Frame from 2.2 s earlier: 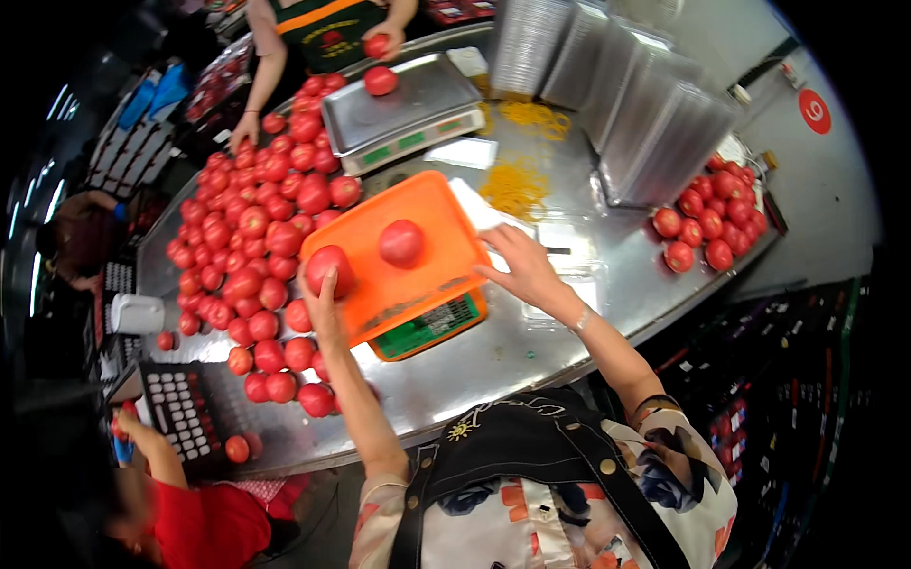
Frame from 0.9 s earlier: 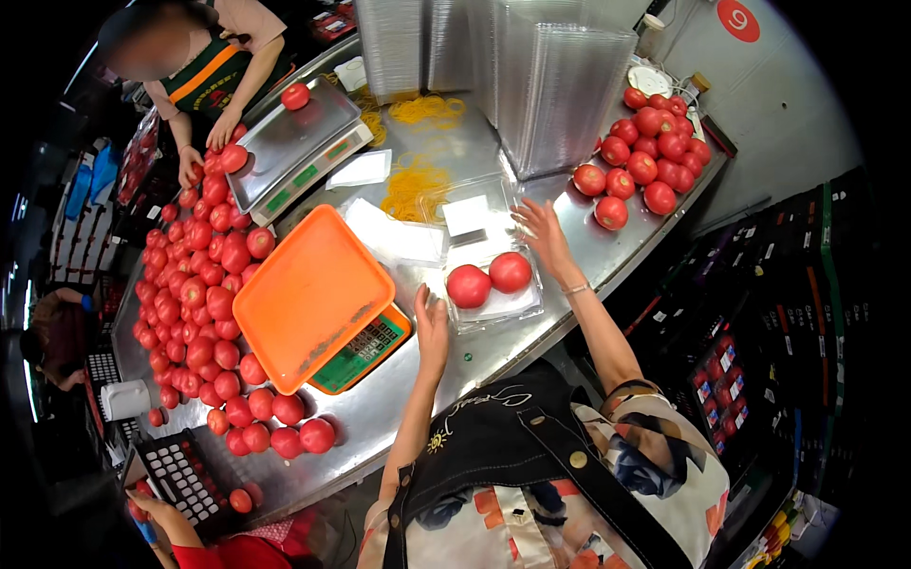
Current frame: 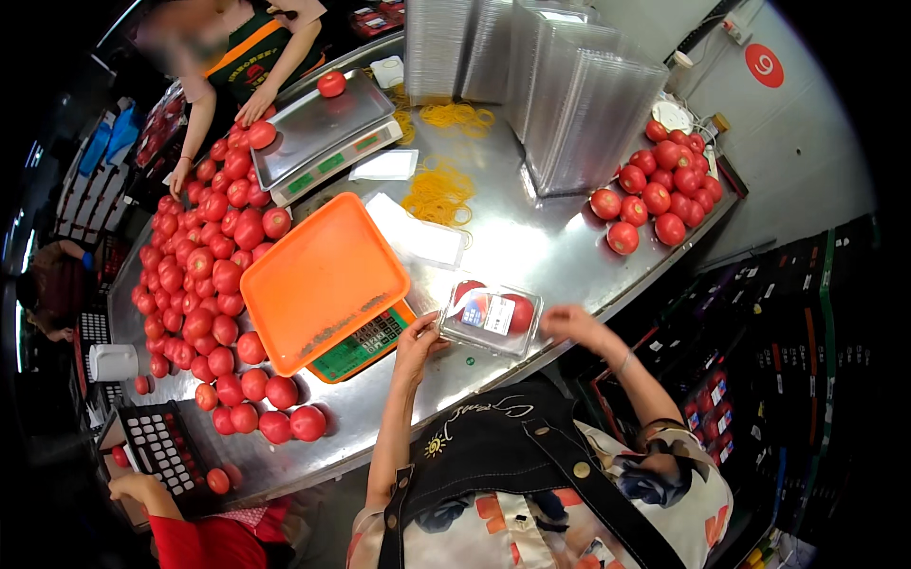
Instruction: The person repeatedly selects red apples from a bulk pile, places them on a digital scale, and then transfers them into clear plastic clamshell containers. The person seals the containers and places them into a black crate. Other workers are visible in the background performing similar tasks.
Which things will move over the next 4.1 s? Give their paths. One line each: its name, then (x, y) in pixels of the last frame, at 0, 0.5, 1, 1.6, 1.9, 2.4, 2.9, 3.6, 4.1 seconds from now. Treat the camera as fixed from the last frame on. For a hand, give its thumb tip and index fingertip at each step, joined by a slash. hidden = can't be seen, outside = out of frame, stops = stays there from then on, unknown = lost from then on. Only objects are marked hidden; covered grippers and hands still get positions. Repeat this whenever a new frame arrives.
red tomato: (468, 300) (511, 274) (511, 274) (510, 280) (527, 286) (725, 366) hidden hidden hidden
red tomato: (515, 313) (535, 311) (535, 311) (531, 312) (543, 330) (691, 381) hidden hidden hidden
clear plastic clamshell container: (490, 316) (519, 298) (519, 298) (512, 298) (527, 308) (710, 373) hidden hidden hidden
yellow rubber band: hidden (447, 210) (472, 243) hidden hidden hidden hidden hidden hidden
left hand: (439, 329)/(441, 313) (465, 286)/(457, 267) (452, 245)/(455, 245) (470, 313)/(460, 289) (498, 302)/(473, 268) (576, 340)/(581, 312) (556, 351)/(560, 331) (474, 360)/(469, 349) (400, 391)/(396, 386)
right hand: (543, 314)/(541, 314) (444, 216)/(448, 214) (484, 231)/(486, 239) (535, 255)/(530, 251) (529, 288)/(531, 257) (730, 379)/(739, 390) (726, 383)/(734, 380) (623, 64)/(622, 65) (625, 48)/(627, 49)

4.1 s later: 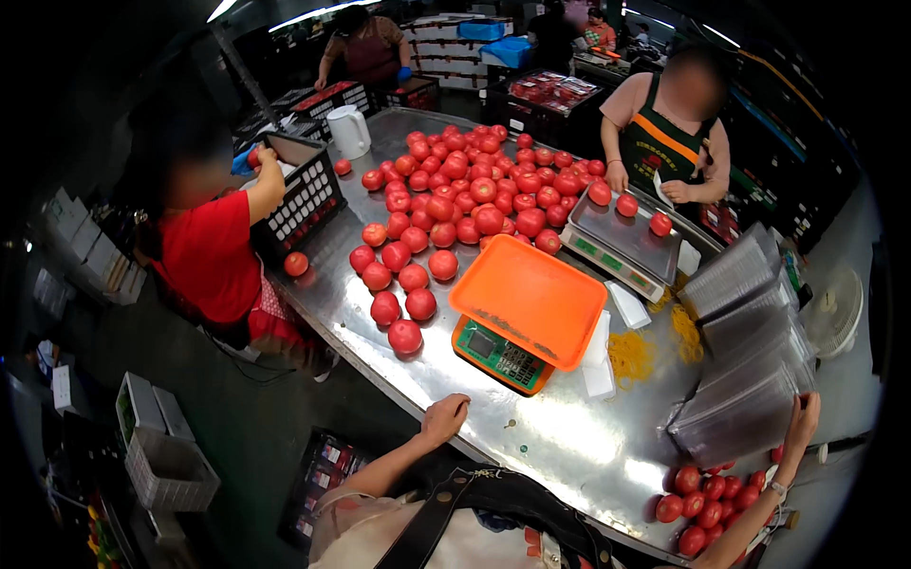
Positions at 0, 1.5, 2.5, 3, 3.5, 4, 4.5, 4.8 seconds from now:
clear plastic clamshell container: hidden hidden hidden (583, 412) (583, 412) (583, 412) (575, 425) (579, 434)
large red tomato: hidden hidden (451, 238) (553, 302) (545, 286) stops
red tomato: hidden (374, 176) (374, 176) (370, 186) (428, 238) (504, 277) stops
left hand: (466, 405)/(468, 399) (372, 247)/(374, 242) (390, 202)/(395, 186) (374, 185)/(369, 181) (420, 227)/(443, 245) (412, 263)/(419, 255) (384, 283)/(386, 276) (407, 293)/(409, 283)
right hand: (802, 398)/(803, 400) (383, 335)/(383, 310) (434, 251)/(458, 224) (540, 304)/(568, 288) (414, 254)/(436, 220) (489, 295)/(520, 272) (580, 408)/(591, 403) (592, 389)/(600, 385)

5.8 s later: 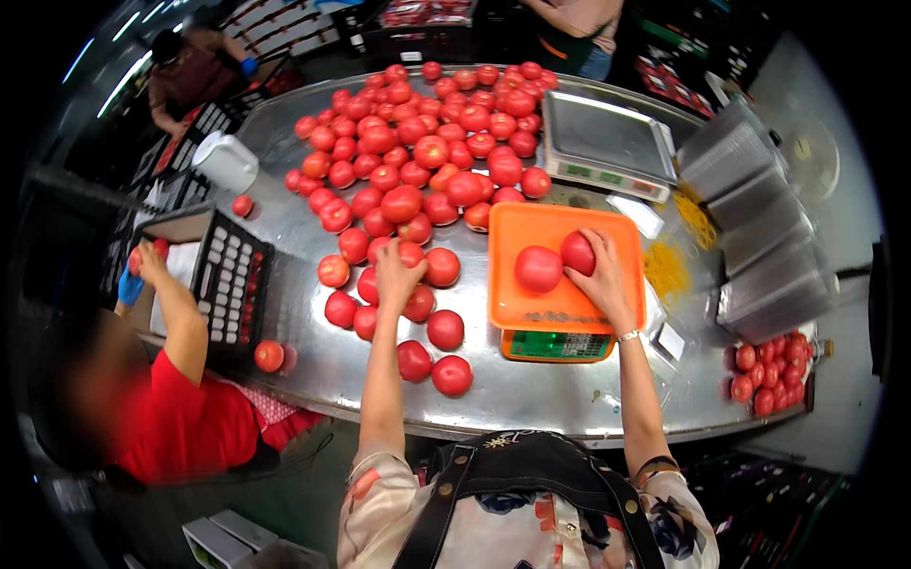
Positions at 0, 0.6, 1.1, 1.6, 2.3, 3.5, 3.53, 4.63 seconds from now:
large red tomato: (579, 253) (620, 313) (642, 338) (561, 413) (639, 392) (669, 388) (668, 387) hidden
red tomato: (406, 257) (598, 248) (598, 265) stops
left hand: (421, 262)/(394, 238) (587, 265)/(597, 227) (589, 305)/(592, 262) (558, 423)/(556, 386) (626, 398)/(625, 367) (645, 405)/(660, 353) (644, 404)/(660, 352) (606, 384)/(609, 360)
right hand: (570, 269)/(583, 229) (637, 321)/(626, 291) (638, 346)/(642, 313) (559, 432)/(560, 387) (637, 412)/(652, 366) (660, 411)/(688, 361) (659, 411)/(687, 361) (779, 320)/(780, 315)

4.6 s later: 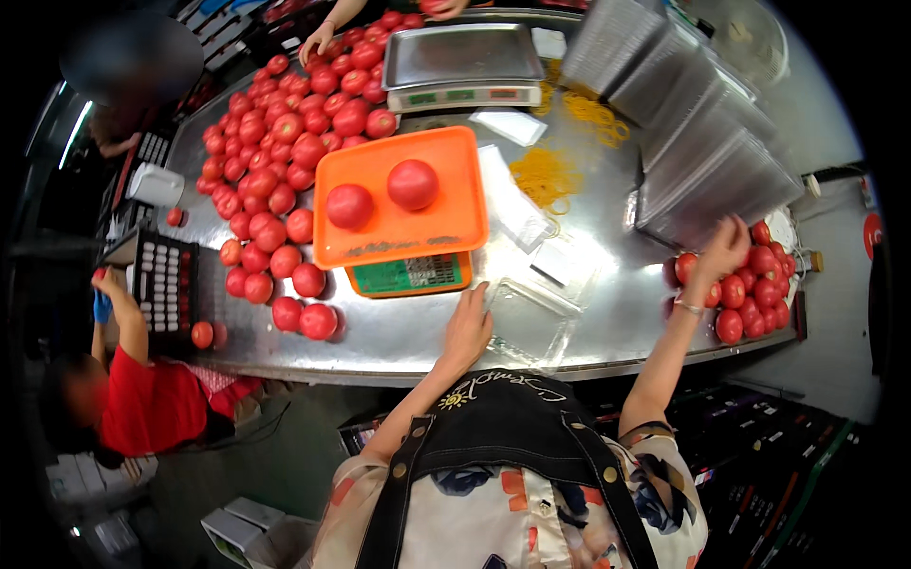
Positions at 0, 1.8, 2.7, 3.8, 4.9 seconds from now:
clear plastic clamshell container: (542, 302) (553, 298) (553, 298) (542, 323) (569, 313)
red tomato: (349, 206) (349, 206) (532, 317) (524, 317) (563, 287)
red tomato: (411, 184) (411, 184) (571, 324) (571, 328) (580, 329)
left hand: (487, 313)/(484, 285) (385, 256)/(366, 232) (536, 340)/(545, 301) (490, 337)/(492, 319) (529, 239)/(530, 244)
right hand: (730, 220)/(733, 216) (494, 254)/(489, 222) (556, 336)/(580, 308) (576, 370)/(583, 342) (561, 244)/(556, 252)

